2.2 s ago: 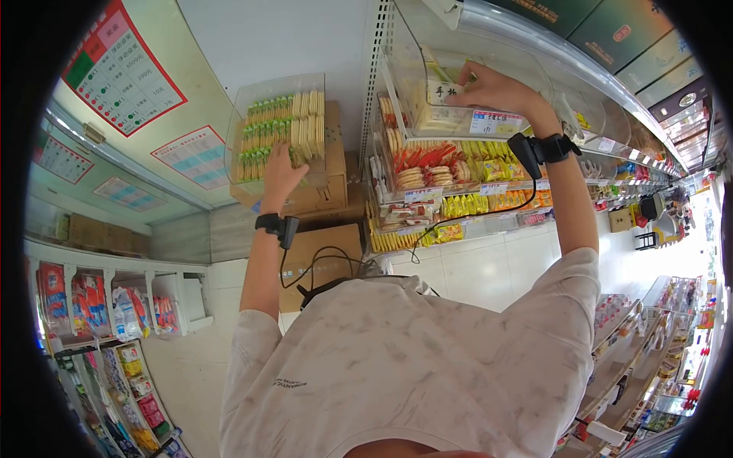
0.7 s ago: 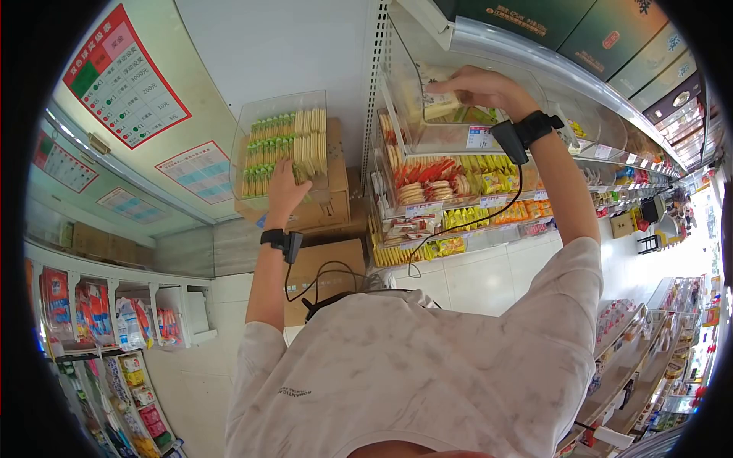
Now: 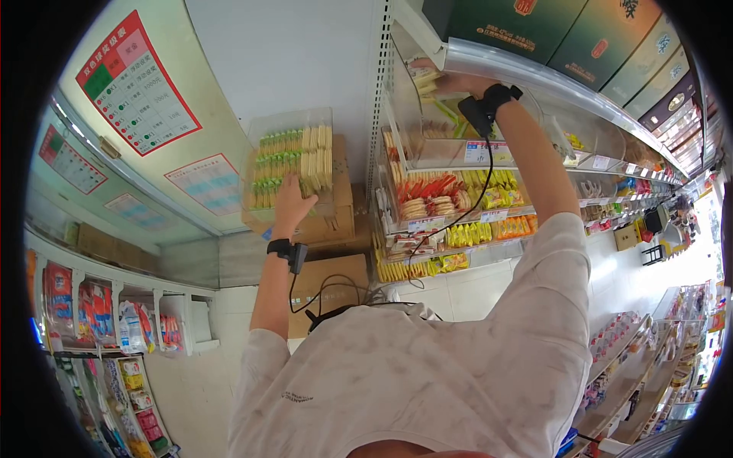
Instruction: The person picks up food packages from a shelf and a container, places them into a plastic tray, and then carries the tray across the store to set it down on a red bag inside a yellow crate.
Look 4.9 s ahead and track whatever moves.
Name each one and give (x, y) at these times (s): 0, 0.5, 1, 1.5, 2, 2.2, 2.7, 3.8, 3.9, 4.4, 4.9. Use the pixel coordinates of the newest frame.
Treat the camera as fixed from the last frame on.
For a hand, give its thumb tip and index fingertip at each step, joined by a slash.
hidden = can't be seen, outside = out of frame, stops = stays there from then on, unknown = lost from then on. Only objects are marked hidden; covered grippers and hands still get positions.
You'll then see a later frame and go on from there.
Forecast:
stack of pale yellow snack packets: (428, 82) (430, 85) (429, 82) (439, 88) (479, 115) (454, 158) (345, 223) (317, 230) (317, 231) (320, 232) (322, 236)
left hand: (313, 197)/(296, 175) (313, 196)/(296, 174) (313, 197)/(296, 175) (313, 197)/(296, 175) (312, 188)/(297, 169) (329, 217)/(319, 178) (335, 232)/(326, 208) (305, 223)/(309, 212) (304, 223)/(308, 212) (308, 221)/(313, 212) (310, 226)/(315, 217)
right hand: (432, 86)/(431, 74) (441, 100)/(420, 75) (423, 78)/(422, 74) (441, 83)/(436, 76) (474, 127)/(502, 93) (454, 182)/(479, 127) (340, 251)/(361, 191) (328, 268)/(335, 208) (326, 269)/(334, 209) (326, 268)/(333, 209) (329, 268)/(323, 222)

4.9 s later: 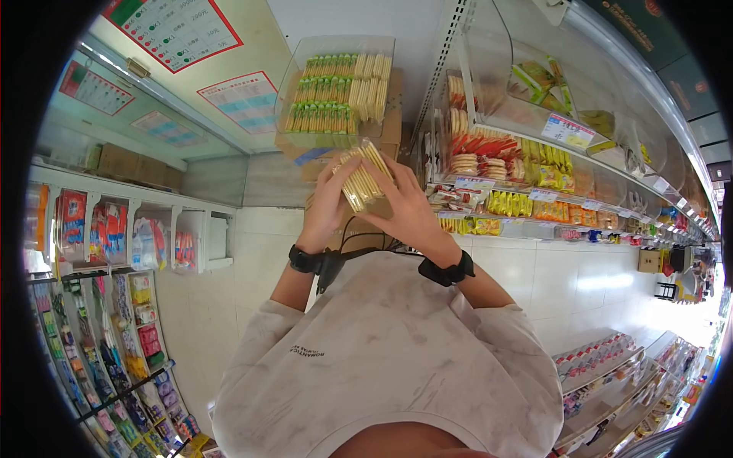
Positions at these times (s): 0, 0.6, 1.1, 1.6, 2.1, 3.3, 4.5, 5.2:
stack of pale yellow snack packets: (363, 175) (361, 176) (339, 181) (330, 183) (338, 174) (369, 113) (365, 122) (362, 111)
pale yellow packet with black lettering: hidden hidden (366, 164) (350, 70) (346, 61) stops
left hand: (352, 161)/(359, 152) (351, 160)/(359, 151) (328, 161)/(341, 150) (319, 167)/(327, 155) (336, 160)/(337, 148) (353, 127)/(344, 112) stops
right hand: (364, 213)/(368, 161) (362, 214)/(368, 160) (369, 203)/(361, 167) (356, 103)/(371, 81) (333, 197)/(334, 132) (348, 106)/(365, 91) (346, 108)/(363, 84) (354, 128)/(357, 105)

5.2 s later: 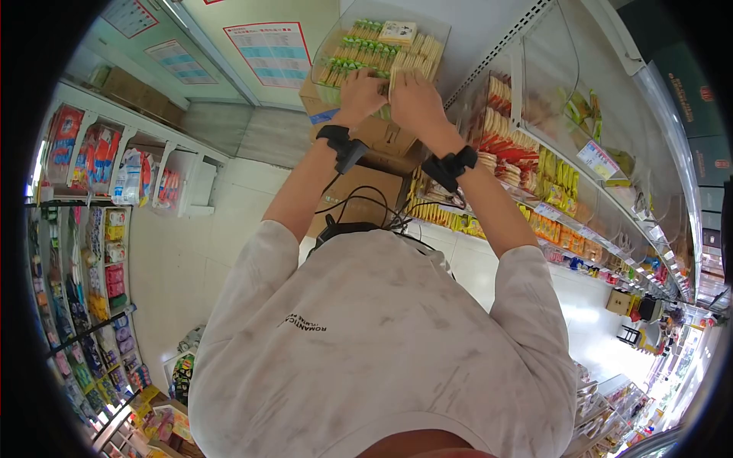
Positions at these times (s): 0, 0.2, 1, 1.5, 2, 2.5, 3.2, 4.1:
left hand: (383, 96)/(387, 82) (384, 96)/(388, 82) (399, 94)/(391, 76) (400, 96)/(400, 76) (397, 104)/(401, 82) stops
right hand: (395, 97)/(403, 76) (398, 101)/(404, 90) (409, 119)/(415, 108) (409, 117)/(417, 103) (422, 116)/(421, 112) (421, 114)/(421, 109) (414, 104)/(420, 75) (403, 119)/(412, 112)

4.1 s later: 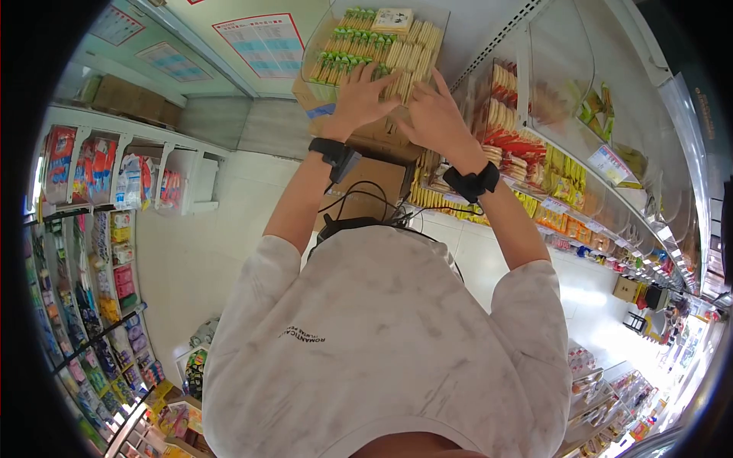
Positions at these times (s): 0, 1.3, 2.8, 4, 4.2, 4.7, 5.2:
left hand: (397, 99)/(398, 73) (387, 107)/(384, 78) (430, 53)/(428, 47) (337, 92)/(340, 82) (359, 72)/(359, 58) (387, 66)/(373, 47) (351, 81)/(336, 77)
right hand: (400, 117)/(410, 107) (400, 112)/(404, 103) (514, 190)/(511, 174) (594, 100)/(590, 80) (609, 100)/(605, 83) (494, 168)/(487, 152) (358, 52)/(343, 38)

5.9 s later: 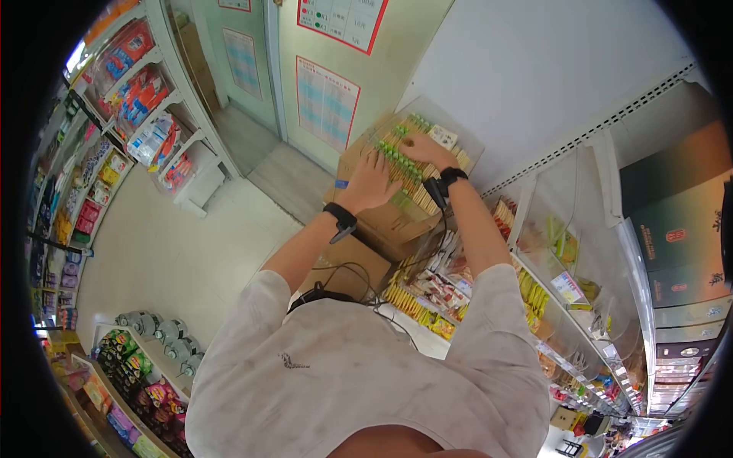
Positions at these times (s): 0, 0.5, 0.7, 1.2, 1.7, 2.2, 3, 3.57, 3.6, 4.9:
pale yellow packet with black lettering: (442, 137) (445, 144) (441, 145) (444, 222) (433, 244) (449, 245) (450, 250) (451, 255) (451, 254) (457, 269)
left hand: (399, 183)/(382, 160) (407, 187)/(387, 163) (404, 181)/(391, 161) (431, 231)/(434, 214) (417, 256)/(428, 237) (413, 185)/(415, 176) (419, 180)/(414, 170) stops
right hand: (402, 150)/(408, 137) (430, 153)/(435, 135) (444, 151)/(448, 142) (437, 252)/(450, 232) (440, 260)/(459, 238) (456, 258)/(477, 242) (457, 262)/(478, 247) (459, 266)/(477, 253) (458, 266)/(477, 253) (463, 281)/(482, 271)

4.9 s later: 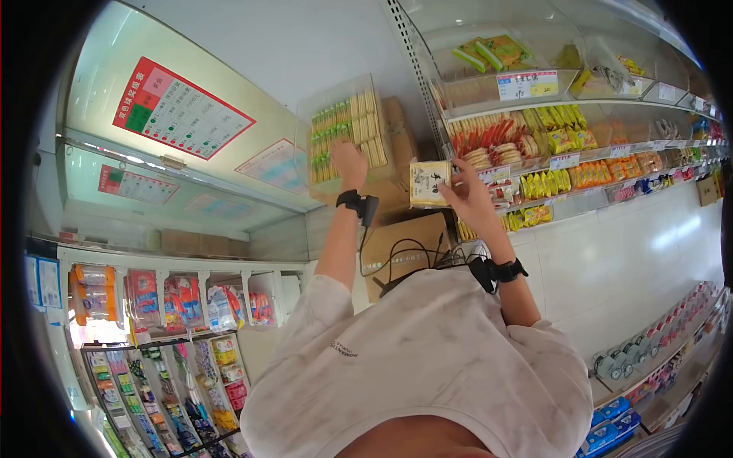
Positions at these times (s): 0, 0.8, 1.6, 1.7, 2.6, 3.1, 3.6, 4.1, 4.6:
pale yellow packet with black lettering: (429, 183) (429, 187) (348, 134) (350, 139) (350, 124) (350, 134) (357, 133) (359, 136) (349, 146)
green-edged snack packet: (339, 147) (314, 132) (318, 144) stops
left hand: (355, 150)/(353, 149) (301, 128)/(294, 126) (358, 167)/(343, 155) (356, 167)/(345, 155) (356, 169)/(345, 154) (352, 167)/(346, 157) (348, 165)/(343, 156) (351, 167)/(340, 154) (353, 167)/(343, 153)
right hand: (443, 187)/(454, 160) (441, 191)/(450, 163) (348, 133)/(347, 104) (349, 135)/(343, 108) (358, 127)/(361, 115) (348, 130)/(357, 109) (351, 121)/(359, 103) (354, 126)/(363, 109) (343, 143)/(346, 126)

